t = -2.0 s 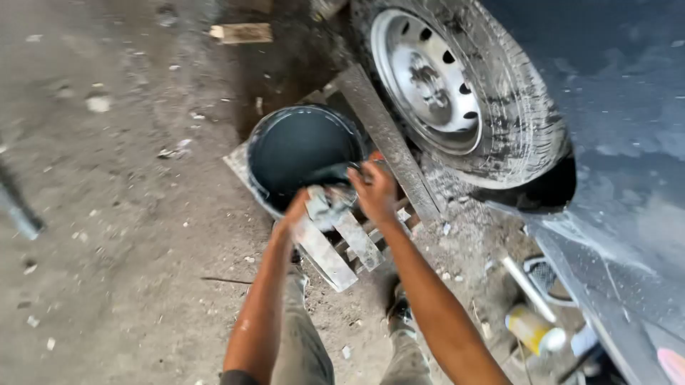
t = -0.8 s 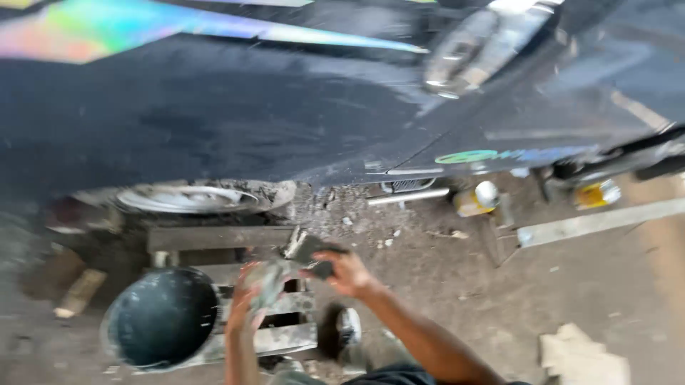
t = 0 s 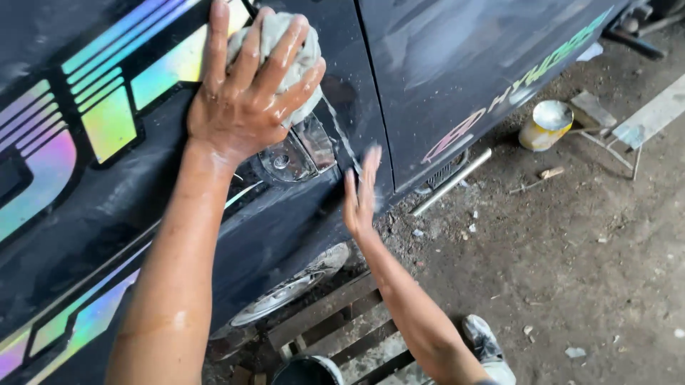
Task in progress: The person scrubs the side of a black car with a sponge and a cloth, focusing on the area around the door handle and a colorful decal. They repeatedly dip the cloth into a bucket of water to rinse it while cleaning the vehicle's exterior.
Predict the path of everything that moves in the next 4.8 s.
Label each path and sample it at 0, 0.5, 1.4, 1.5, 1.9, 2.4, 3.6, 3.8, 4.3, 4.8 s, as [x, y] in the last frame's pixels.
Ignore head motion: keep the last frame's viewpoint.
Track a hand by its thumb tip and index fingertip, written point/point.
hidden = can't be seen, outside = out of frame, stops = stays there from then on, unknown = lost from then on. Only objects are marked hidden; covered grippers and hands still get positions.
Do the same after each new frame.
crumpled light grey cloth: [280, 62] [273, 59] [271, 54] [267, 50] [260, 56] [262, 65] [243, 58] [251, 63] [260, 65] [254, 64]
dark grey-green sanding sponge pad: hidden hidden [340, 59] [358, 103] [355, 135] [330, 85] [343, 115] [338, 83] [354, 152] [326, 94]
left hand: [286, 88]/[314, 67] [295, 102]/[300, 66] [274, 83]/[284, 56] [268, 80]/[280, 49] [273, 80]/[285, 50] [277, 83]/[292, 55] [269, 82]/[275, 52] [270, 80]/[276, 53] [271, 80]/[277, 52] [278, 87]/[283, 57]
right hand: [348, 170]/[369, 141] [352, 150]/[329, 110] [319, 83]/[353, 51] [329, 114]/[356, 101] [326, 121]/[351, 109] [311, 110]/[339, 88] [319, 127]/[336, 110] [321, 109]/[348, 89] [326, 136]/[353, 134] [308, 120]/[339, 101]

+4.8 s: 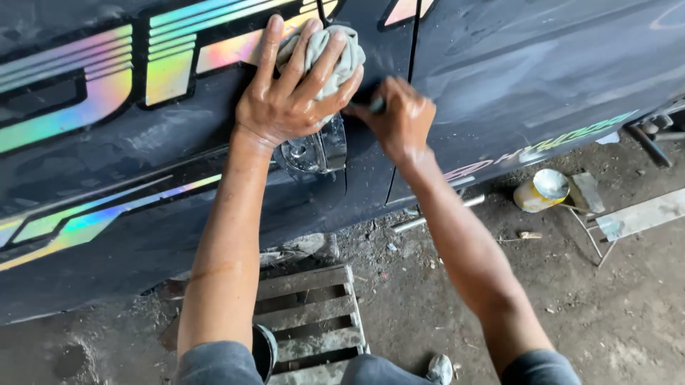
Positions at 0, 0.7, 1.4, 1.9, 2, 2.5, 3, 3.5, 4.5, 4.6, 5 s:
dark grey-green sanding sponge pad: [372, 104] [369, 110] [385, 110] [402, 115] [376, 163] [387, 97] [379, 136] [373, 89] [384, 114] [387, 111] [383, 105]
right hand: [348, 120]/[382, 114] [347, 119]/[377, 119] [355, 117]/[385, 114] [356, 121]/[390, 122] [350, 139]/[376, 137] [354, 106]/[383, 99] [361, 135]/[384, 126] [355, 97]/[384, 82] [355, 116]/[389, 116] [357, 108]/[388, 108] [358, 111]/[383, 104]

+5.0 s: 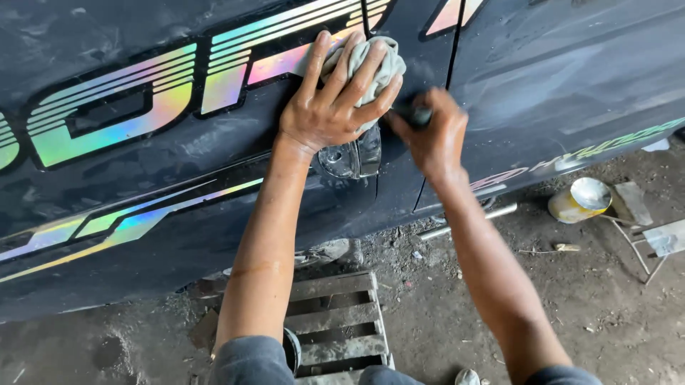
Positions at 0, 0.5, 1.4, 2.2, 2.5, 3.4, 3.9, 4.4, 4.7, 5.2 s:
crumpled light grey cloth: [364, 75] [361, 76] [364, 78] [357, 81] [359, 75] [360, 80] [359, 79] [355, 80] [352, 81] [351, 87]
dark grey-green sanding sponge pad: [415, 115] [408, 125] [394, 116] [402, 171] [419, 156] [420, 110] [401, 156] [400, 154] [393, 156] [410, 116]
left hand: [375, 98]/[394, 74] [373, 99]/[392, 75] [372, 101]/[388, 81] [369, 100]/[381, 80] [367, 102]/[381, 79] [364, 101]/[380, 78] [365, 98]/[378, 78] [366, 103]/[377, 82] [366, 104]/[380, 81] [366, 109]/[377, 85]
right hand: [391, 122]/[416, 115] [391, 124]/[411, 118] [387, 120]/[401, 118] [383, 155]/[400, 154] [391, 148]/[412, 150] [387, 120]/[418, 116] [381, 137]/[407, 143] [384, 151]/[403, 148] [380, 136]/[405, 140] [384, 123]/[407, 120]

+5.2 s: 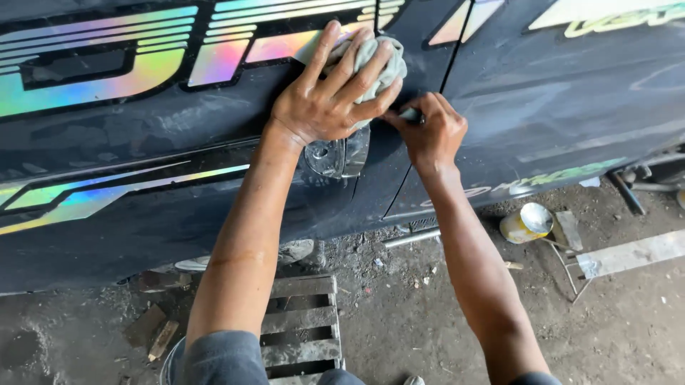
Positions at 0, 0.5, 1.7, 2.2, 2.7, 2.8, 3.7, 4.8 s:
crumpled light grey cloth: [364, 74] [373, 70] hidden [249, 39] [242, 41] [242, 39] [225, 43] [225, 42]
dark grey-green sanding sponge pad: [409, 114] [413, 153] [426, 224] [405, 154] [403, 49] [405, 36] outside outside
right hand: [382, 118]/[405, 118] [388, 142]/[413, 146] [427, 226]/[422, 210] [383, 152]/[403, 118] [366, 88]/[395, 32] [365, 82]/[396, 24] outside outside

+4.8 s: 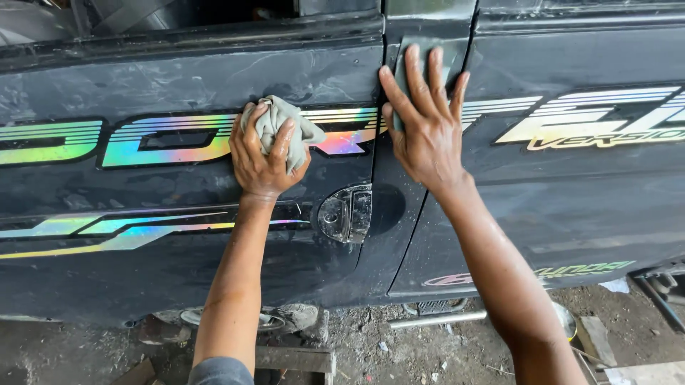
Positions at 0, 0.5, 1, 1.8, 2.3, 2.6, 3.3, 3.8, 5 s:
crumpled light grey cloth: [279, 130] [283, 132] [288, 129] [291, 128] [286, 126] [285, 128] [288, 131] [287, 133] [329, 132]
dark grey-green sanding sponge pad: [426, 77] [420, 102] [460, 47] [464, 65] [461, 103] [473, 55] [458, 67] [399, 84] [441, 52]
left hand: [303, 138]/[290, 121] [304, 138]/[291, 120] [311, 137]/[300, 120] [311, 133]/[298, 116] [307, 134]/[294, 117] [307, 135]/[293, 119] [310, 137]/[295, 122] [311, 141]/[297, 125] [346, 126]/[323, 116]
right hand: [388, 108]/[382, 72] [384, 119]/[401, 72] [447, 74]/[463, 36] [435, 95]/[463, 56] [457, 119]/[459, 76] [436, 89]/[457, 46] [457, 101]/[448, 79] [422, 118]/[401, 102] [431, 99]/[430, 72]

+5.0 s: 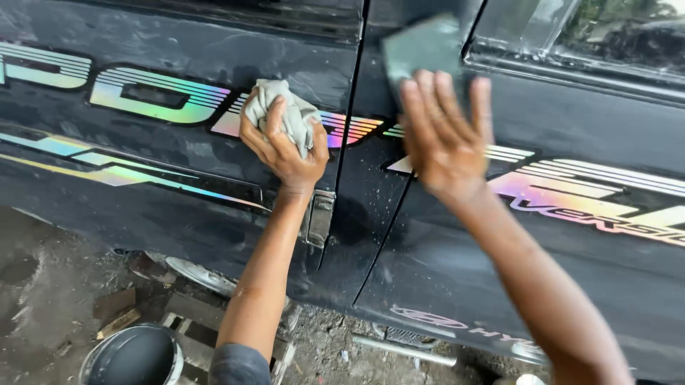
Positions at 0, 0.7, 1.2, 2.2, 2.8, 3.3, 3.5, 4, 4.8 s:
crumpled light grey cloth: [283, 117] [303, 187] [353, 333] [557, 103] [481, 23] [571, 18] [583, 21] [550, 24] [573, 32]
dark grey-green sanding sponge pad: [424, 61] [386, 192] [359, 302] hidden [441, 138] [448, 132] [445, 119] [441, 80] [370, 53]
left hand: [308, 116]/[275, 98] [322, 201]/[303, 174] [318, 288]/[361, 292] [405, 163]/[342, 117] [461, 170]/[421, 114] [459, 172]/[437, 113] [463, 153]/[431, 100] [466, 101]/[415, 70] [391, 89]/[358, 39]
right hand: [407, 113]/[400, 81] [398, 206]/[394, 182] [365, 298]/[364, 278] [542, 134]/[544, 105] [469, 22]/[492, 3] [517, 34]/outside [543, 58]/[589, 25] [529, 39]/[549, 16] [564, 45]/[586, 31]

